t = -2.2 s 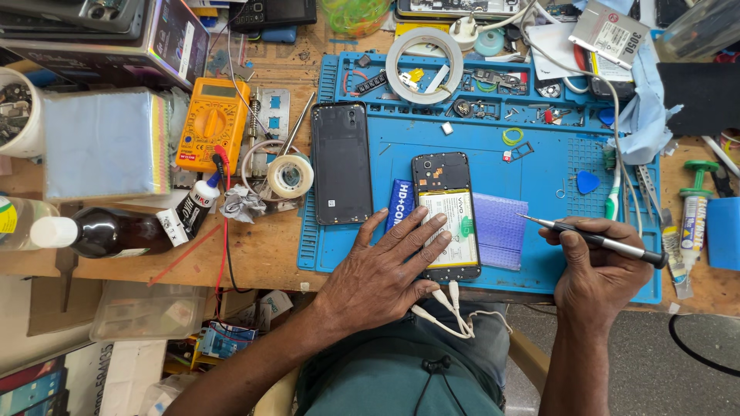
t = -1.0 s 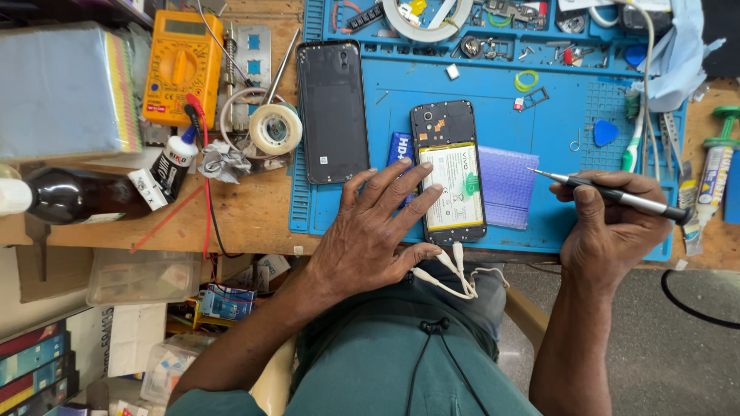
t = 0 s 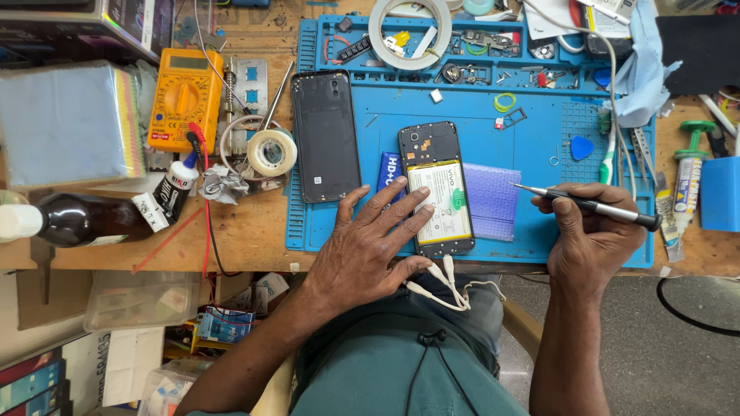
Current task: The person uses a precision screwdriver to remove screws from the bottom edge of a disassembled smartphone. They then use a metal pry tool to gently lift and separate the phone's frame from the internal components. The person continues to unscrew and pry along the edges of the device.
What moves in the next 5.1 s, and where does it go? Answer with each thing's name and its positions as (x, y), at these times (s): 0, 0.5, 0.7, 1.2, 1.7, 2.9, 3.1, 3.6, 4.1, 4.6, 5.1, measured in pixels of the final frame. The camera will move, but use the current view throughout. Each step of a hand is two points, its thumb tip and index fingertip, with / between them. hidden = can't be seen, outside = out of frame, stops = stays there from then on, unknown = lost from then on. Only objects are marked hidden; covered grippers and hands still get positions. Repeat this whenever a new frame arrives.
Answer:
black and silver precision screwdriver: (587, 205) (589, 203) (590, 202) (557, 230) (560, 216) (534, 167) (500, 163) (521, 180) (563, 222) (530, 209) (529, 204)
opened smartphone with exposed battery: (436, 190) (436, 190) (436, 190) (433, 191) (436, 182) (428, 208) (425, 209) (443, 194) (438, 179) stops
flat blue and purple HD+ packet: (451, 196) (451, 196) (451, 196) (451, 196) (451, 196) (451, 196) (445, 200) (441, 192) (437, 179) stops
left hand: (431, 273)/(429, 210) (424, 263)/(426, 206) (425, 262)/(429, 207) (420, 258)/(441, 232) (418, 253)/(443, 221) (399, 227)/(440, 179) (392, 227)/(434, 178) (410, 199)/(453, 166) (439, 256)/(471, 201) (444, 273)/(469, 215) (448, 251)/(469, 203)
right hand: (561, 197)/(574, 198) (558, 192)/(575, 189) (556, 195)/(607, 176) (521, 229)/(640, 210) (529, 215)/(649, 192) (495, 196)/(515, 164) (475, 190)/(491, 180) (505, 192)/(506, 187) (530, 224)/(619, 210) (510, 214)/(562, 184) (505, 223)/(556, 177)

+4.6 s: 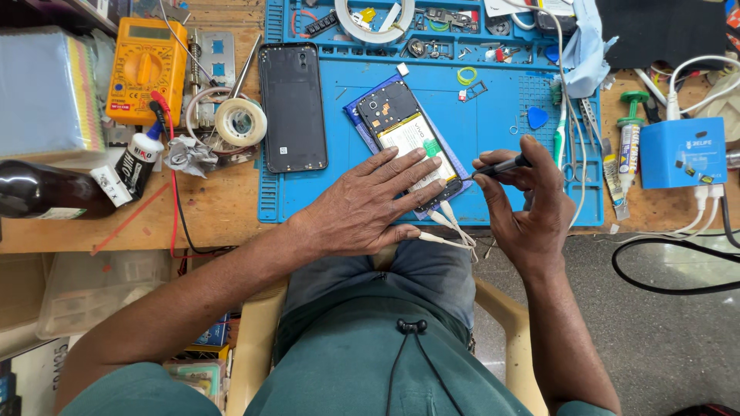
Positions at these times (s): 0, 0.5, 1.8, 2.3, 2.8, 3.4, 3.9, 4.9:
black and silver precision screwdriver: (497, 169) (496, 165) (500, 155) (498, 154) (520, 151) (518, 173) (491, 168) (482, 164)
left hand: (421, 237)/(443, 181) (424, 216)/(442, 170) (484, 174)/(519, 116) (480, 182)/(500, 132) (459, 180)/(468, 170) (464, 156)/(483, 149) (417, 193)/(432, 176) (463, 179)/(498, 121)
right hand: (479, 178)/(524, 140) (476, 187)/(518, 135) (491, 167)/(520, 124) (488, 165)/(523, 118) (505, 162)/(558, 114) (502, 179)/(559, 143) (478, 177)/(519, 135) (481, 179)/(499, 131)

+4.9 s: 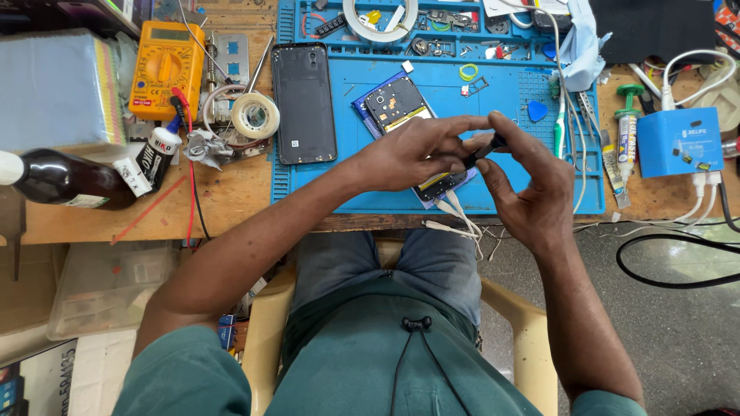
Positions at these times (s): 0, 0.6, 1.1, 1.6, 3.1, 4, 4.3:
black and silver precision screwdriver: (482, 153) (488, 152) (488, 151) (491, 152) (566, 153) (481, 161) (474, 167)
left hand: (464, 169)/(496, 113) (470, 171)/(506, 114) (470, 179)/(485, 133) (443, 171)/(457, 164) (477, 127)/(479, 121) (414, 194)/(434, 167) (416, 193)/(435, 167)
right hand: (481, 168)/(498, 120) (478, 160)/(501, 116) (475, 170)/(505, 113) (479, 169)/(517, 104) (549, 162)/(637, 125) (465, 173)/(498, 127) (456, 174)/(489, 138)

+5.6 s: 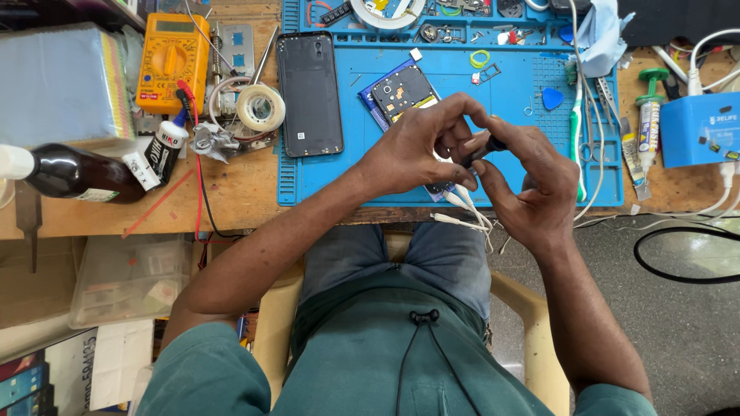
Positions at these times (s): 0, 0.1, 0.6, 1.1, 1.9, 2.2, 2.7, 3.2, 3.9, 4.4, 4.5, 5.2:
black and silver precision screwdriver: (479, 153) (479, 152) (483, 151) (490, 149) (576, 153) (581, 152) (502, 160) (492, 161) (490, 150) (494, 150) (486, 153) (487, 154)
left hand: (465, 180)/(472, 126) (474, 176)/(501, 116) (467, 180)/(474, 137) (438, 169)/(448, 164) (462, 145)/(462, 135) (491, 118)/(495, 110) (433, 179)/(453, 158) (435, 182)/(451, 163) (462, 182)/(465, 151) (477, 170)/(498, 133) (470, 179)/(474, 136) (445, 169)/(458, 156)
right hand: (474, 164)/(489, 121) (473, 167)/(493, 119) (471, 162)/(497, 118) (479, 165)/(527, 104) (557, 160)/(661, 116) (563, 160)/(666, 120) (491, 169)/(535, 126) (476, 167)/(513, 130) (486, 166)/(502, 116) (486, 163)/(510, 116) (490, 166)/(502, 116) (486, 167)/(511, 115)

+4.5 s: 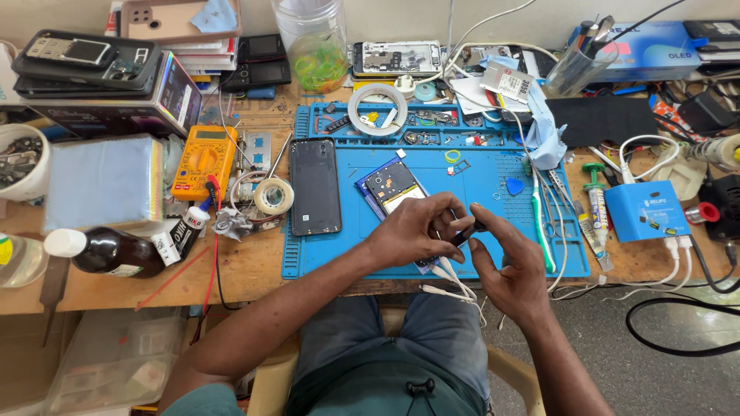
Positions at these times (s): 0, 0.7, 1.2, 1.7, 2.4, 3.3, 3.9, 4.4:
black and silver precision screwdriver: (465, 233) (466, 234) (465, 235) (498, 227) (505, 232) (456, 243) (465, 236) (463, 232)
left hand: (454, 256)/(455, 218) (431, 246)/(442, 235) (427, 248)/(437, 241) (448, 249)/(450, 242) (437, 226)/(451, 214) (412, 261)/(433, 242) (454, 253)/(475, 203) (459, 259)/(467, 204)
right hand: (469, 244)/(474, 204) (466, 244)/(481, 203) (456, 254)/(480, 204) (487, 238)/(540, 194) (491, 240)/(544, 204) (453, 256)/(460, 215) (457, 241)/(468, 206) (463, 248)/(472, 202)

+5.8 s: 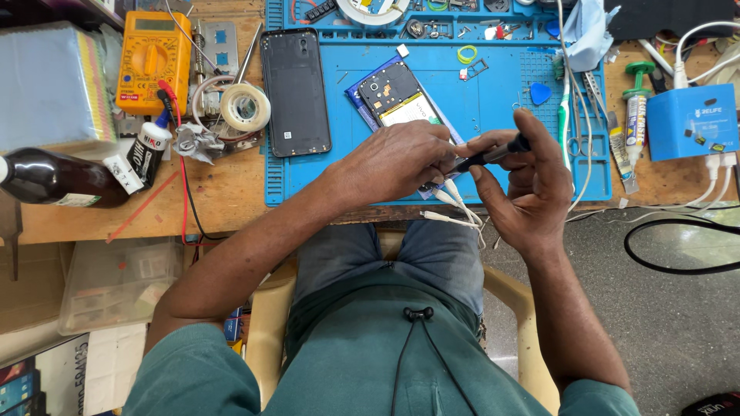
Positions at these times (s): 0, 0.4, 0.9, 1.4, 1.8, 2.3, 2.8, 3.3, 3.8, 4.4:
black and silver precision screwdriver: (488, 155) (581, 131) (514, 158) (462, 166) (455, 170) (454, 160) (446, 158) (447, 164) (449, 163) (451, 157)
left hand: (437, 178)/(443, 172) (476, 131)/(473, 128) (426, 156)/(447, 139) (419, 173)/(441, 161) (421, 173)/(439, 160) (416, 162)/(440, 152) (439, 189)/(452, 103) (432, 186)/(453, 104) (441, 185)/(467, 122) (433, 188)/(444, 142)
right hand: (473, 169)/(521, 109) (560, 141)/(675, 100) (498, 164)/(560, 122) (450, 177)/(478, 131) (443, 179)/(469, 136) (438, 174)/(449, 126) (438, 180)/(447, 122) (439, 175)/(445, 125) (445, 178)/(452, 127) (440, 174)/(462, 121)

